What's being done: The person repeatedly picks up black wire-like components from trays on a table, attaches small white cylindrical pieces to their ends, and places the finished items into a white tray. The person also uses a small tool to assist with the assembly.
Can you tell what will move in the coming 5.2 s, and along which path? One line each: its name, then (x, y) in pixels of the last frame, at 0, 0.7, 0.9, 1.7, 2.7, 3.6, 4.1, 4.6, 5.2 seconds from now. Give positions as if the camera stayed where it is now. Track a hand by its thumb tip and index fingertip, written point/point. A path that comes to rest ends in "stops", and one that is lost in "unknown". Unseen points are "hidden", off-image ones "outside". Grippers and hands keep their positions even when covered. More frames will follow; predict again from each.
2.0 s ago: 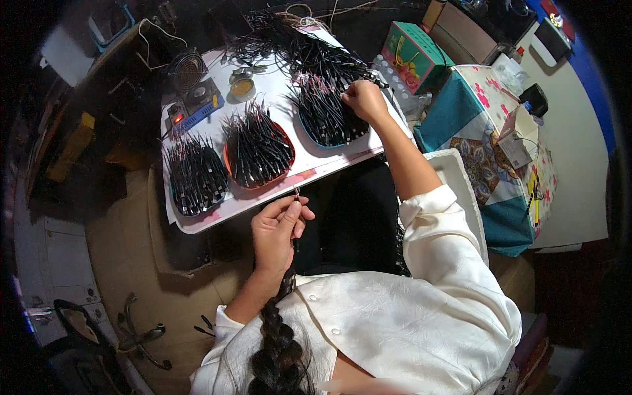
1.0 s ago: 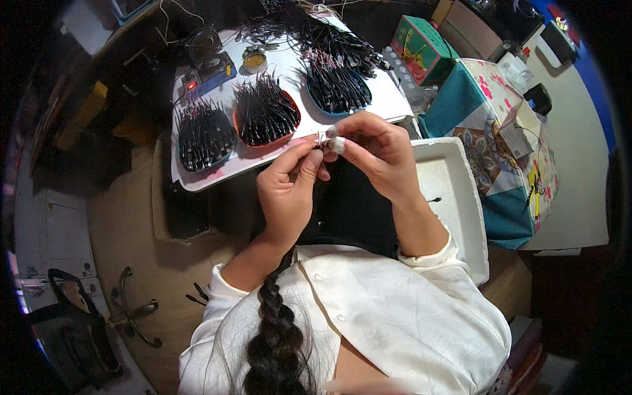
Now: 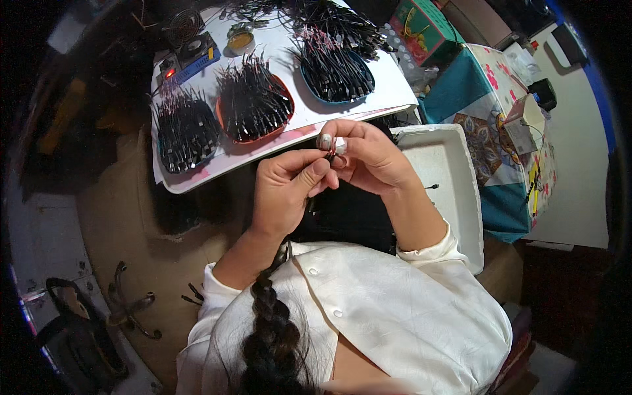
black cable bundle: (326, 163) (303, 146) (288, 162) (334, 179) (338, 184) (340, 190) (375, 200) (353, 217) (345, 205)
left hand: (323, 162)/(334, 158) (305, 141)/(315, 143) (289, 141)/(302, 144) (355, 155)/(368, 156) (338, 178)/(347, 165) (328, 189)/(333, 186) (366, 196)/(372, 196) (347, 221)/(355, 215) (343, 208)/(350, 205)
right hand: (337, 142)/(326, 144) (326, 21)/(337, 14) (337, 10)/(349, 7) (336, 188)/(338, 180) (345, 189)/(348, 188) (365, 196)/(357, 195) (386, 191)/(376, 184) (365, 205)/(354, 202) (352, 191)/(338, 194)

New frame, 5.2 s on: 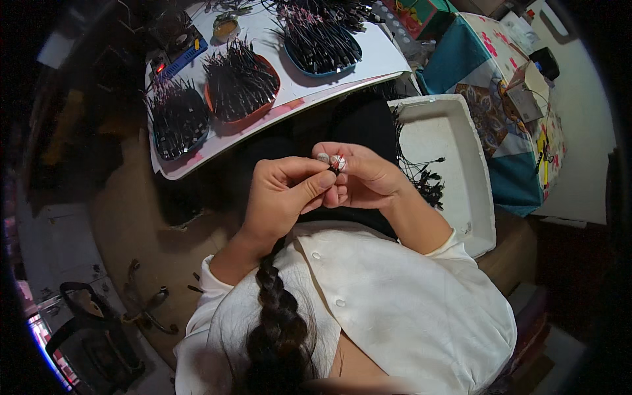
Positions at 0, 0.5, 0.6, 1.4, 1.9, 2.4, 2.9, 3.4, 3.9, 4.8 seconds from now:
black cable bundle: (333, 172) (320, 166) (323, 174) (330, 181) (333, 181) (324, 194) (313, 216) (325, 206) (312, 235) (325, 211)
left hand: (330, 175)/(338, 172) (319, 173)/(325, 174) (319, 179)/(324, 182) (325, 189)/(326, 185) (326, 188)/(328, 182) (318, 199)/(326, 196) (310, 212)/(320, 210) (317, 208)/(326, 201) (309, 213)/(323, 211) (320, 213)/(330, 209)
right hand: (338, 156)/(325, 162) (323, 157)/(339, 163) (335, 142)/(349, 151) (348, 180)/(349, 169) (354, 183)/(353, 169) (354, 191)/(345, 176) (360, 153)/(357, 140) (335, 206)/(335, 196) (339, 219)/(335, 207) (338, 215)/(343, 208)

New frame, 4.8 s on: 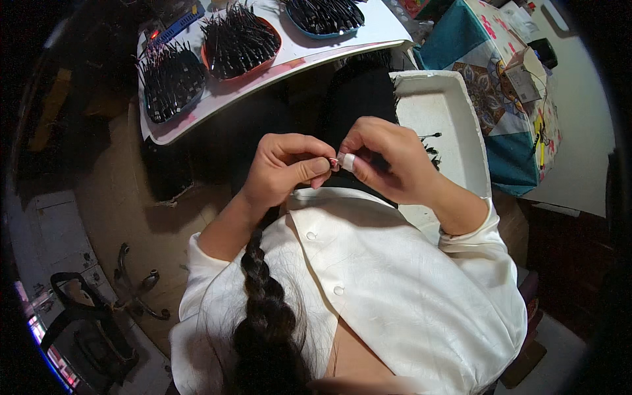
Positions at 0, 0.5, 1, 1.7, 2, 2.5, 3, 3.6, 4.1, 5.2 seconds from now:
black cable bundle: (331, 164) (323, 173) (321, 148) (276, 32) outside (220, 2) (224, 3) (169, 10) (168, 20) outside
left hand: (325, 165)/(335, 162) (313, 167)/(332, 165) (309, 152)/(323, 139) (264, 27)/(269, 28) outside (222, 0)/outside (222, 2)/(222, 2) (170, 6)/(167, 7) (167, 20)/(163, 21) outside
right hand: (345, 167)/(350, 160) (343, 168)/(344, 158) (339, 157)/(337, 135) (317, 46)/(307, 27) (300, 98)/(290, 97) (306, 116)/(299, 115) (304, 118)/(298, 117) (309, 119)/(301, 115) (306, 119)/(302, 116) (315, 110)/(308, 106)

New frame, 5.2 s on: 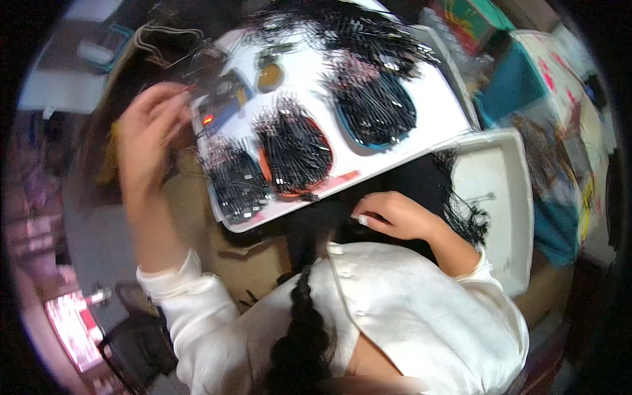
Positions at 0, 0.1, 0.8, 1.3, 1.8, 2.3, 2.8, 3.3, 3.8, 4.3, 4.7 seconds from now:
black cable bundle: (188, 94) (254, 225) (518, 201) (443, 182) hidden hidden hidden hidden hidden hidden hidden
short black cable: hidden hidden hidden hidden hidden hidden hidden hidden hidden (225, 183) (253, 201)
left hand: (178, 101)/(180, 97) (115, 160)/(128, 128) (357, 210)/(362, 195) (317, 221)/(320, 215) (330, 220)/(334, 216) (323, 231)/(328, 227) (325, 233)/(330, 228) (248, 203)/(245, 197) (238, 165)/(231, 171) (214, 164)/(211, 165) (230, 168)/(238, 161)
right hand: (365, 222)/(360, 214) (356, 236)/(344, 217) (513, 221)/(506, 219) (441, 183)/(448, 178) (446, 180)/(453, 172) (433, 163)/(443, 160) (439, 161)/(446, 150) (456, 157)/(456, 154) (309, 185)/(307, 178) (318, 134)/(325, 128) (307, 137)/(313, 127)

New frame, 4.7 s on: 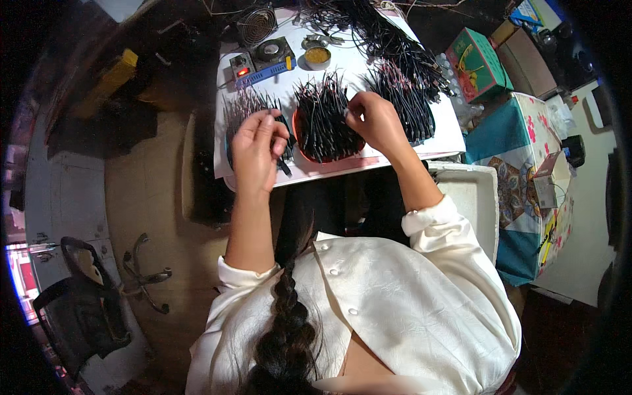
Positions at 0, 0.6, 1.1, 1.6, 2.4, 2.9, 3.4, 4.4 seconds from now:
short black cable: (279, 158) (339, 183) (372, 180) (399, 202) (356, 197) (255, 181) (266, 144) hidden
short black cable: (348, 120) (349, 182) (390, 174) (417, 196) (553, 159) hidden hidden hidden
short black cable: hidden hidden hidden hidden hidden (303, 152) (303, 171) (339, 180)
left hand: (271, 117)/(279, 113) (339, 153)/(347, 147) (369, 181)/(371, 171) (402, 202)/(402, 199) (356, 195)/(358, 196) (246, 166)/(256, 165) (262, 137)/(265, 134) (272, 109)/(260, 112)
right hand: (346, 117)/(353, 110) (359, 197)/(361, 183) (391, 197)/(386, 167) (418, 199)/(425, 194) (553, 159)/(555, 158) (309, 160)/(312, 159) (314, 188)/(313, 186) (343, 194)/(345, 195)

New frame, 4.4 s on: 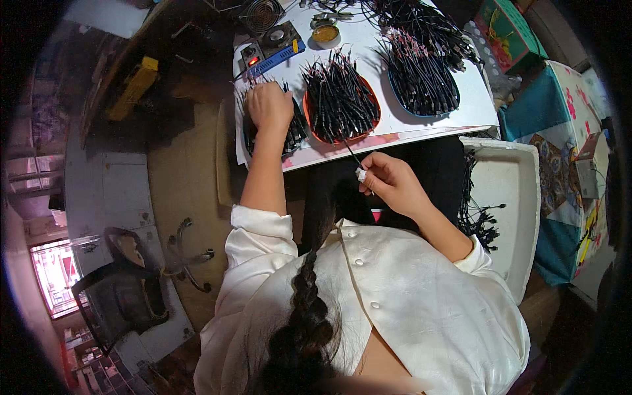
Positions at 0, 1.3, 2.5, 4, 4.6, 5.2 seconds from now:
short black cable: (355, 160) (363, 156) (343, 177) (342, 181) (340, 182) (370, 167)
short black cable: hidden (244, 97) (336, 169) (337, 176) (336, 179) (366, 169)
left hand: (288, 93)/(277, 97) (286, 76)/(279, 79) (334, 150)/(341, 150) (330, 175)/(341, 164) (327, 180)/(338, 175) (363, 174)/(370, 167)
right hand: (360, 175)/(363, 176) (370, 174)/(371, 175) (347, 192)/(348, 183) (353, 167)/(345, 158) (349, 168)/(341, 164) (389, 137)/(382, 128)

